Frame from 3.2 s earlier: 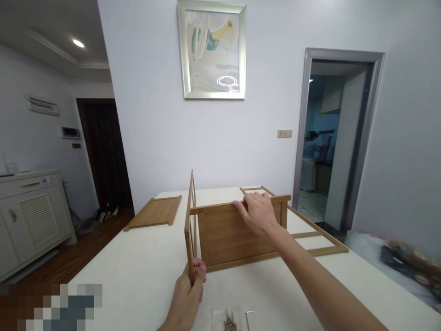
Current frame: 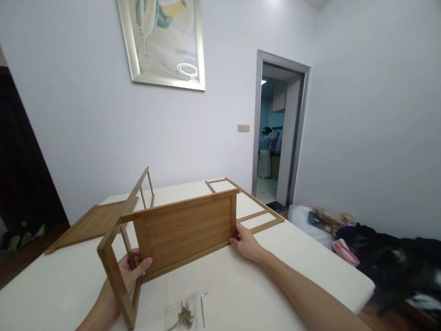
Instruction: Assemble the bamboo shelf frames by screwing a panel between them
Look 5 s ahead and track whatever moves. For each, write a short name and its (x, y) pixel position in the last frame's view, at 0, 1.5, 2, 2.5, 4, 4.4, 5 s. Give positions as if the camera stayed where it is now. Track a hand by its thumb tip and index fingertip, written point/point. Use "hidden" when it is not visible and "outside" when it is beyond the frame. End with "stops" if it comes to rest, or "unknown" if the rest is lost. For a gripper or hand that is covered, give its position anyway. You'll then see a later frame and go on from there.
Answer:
bamboo shelf panel: (189, 232) (195, 227) stops
left hand: (151, 257)/(143, 251) (152, 255)/(146, 255) (147, 253)/(148, 255) (150, 253)/(149, 250) (145, 263)/(149, 249) (142, 262)/(147, 249) (145, 261)/(146, 259)

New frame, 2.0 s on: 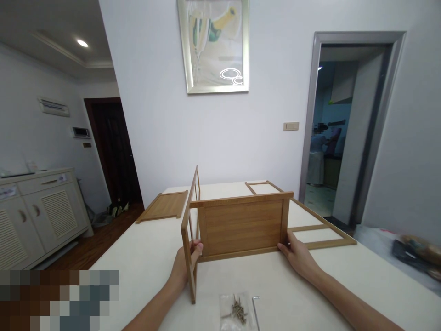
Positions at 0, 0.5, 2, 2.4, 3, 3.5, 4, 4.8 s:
right hand: (281, 242)/(279, 236) (279, 241)/(281, 238) (281, 243)/(278, 231) (281, 244)/(279, 235) (283, 244)/(279, 233) (284, 245)/(279, 229) (284, 244)/(277, 227) (280, 240)/(277, 223)

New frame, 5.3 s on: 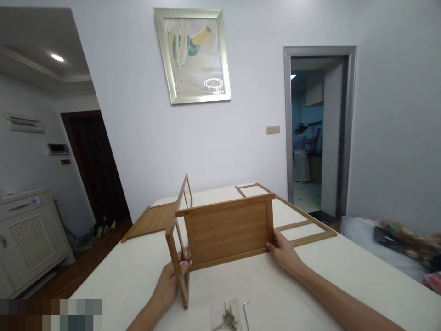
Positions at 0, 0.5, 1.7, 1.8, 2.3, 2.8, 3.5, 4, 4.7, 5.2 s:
small metal screw: hidden hidden hidden hidden hidden hidden hidden (222, 302) (179, 267) (171, 219)

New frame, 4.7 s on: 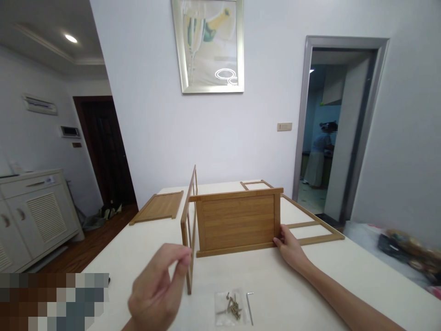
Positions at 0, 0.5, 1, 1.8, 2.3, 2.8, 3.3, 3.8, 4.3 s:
small metal screw: (191, 252) (181, 206) (183, 206) (184, 203) (185, 203) (182, 205) (182, 204) hidden hidden
left hand: (185, 258)/(188, 249) (178, 203)/(175, 201) (182, 205)/(180, 203) (183, 204)/(183, 200) (182, 204)/(185, 202) (178, 204)/(177, 201) stops

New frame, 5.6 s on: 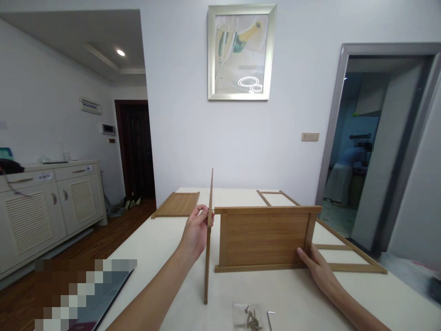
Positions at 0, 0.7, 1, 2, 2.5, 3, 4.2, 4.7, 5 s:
right hand: (298, 246)/(296, 235) (297, 248)/(295, 238) (297, 249)/(295, 241) stops

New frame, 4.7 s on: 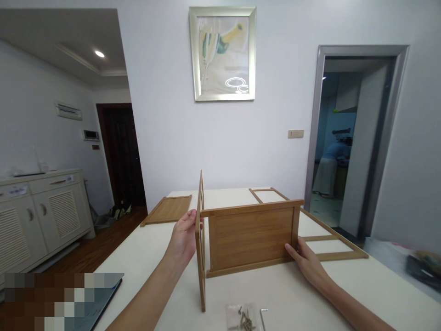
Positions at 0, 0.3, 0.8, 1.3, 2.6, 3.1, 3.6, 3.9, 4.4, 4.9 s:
right hand: (287, 243)/(285, 237) (287, 243)/(285, 237) (287, 242)/(286, 239) (287, 242)/(287, 239) (281, 226)/(285, 215) (217, 209)/(211, 212) stops

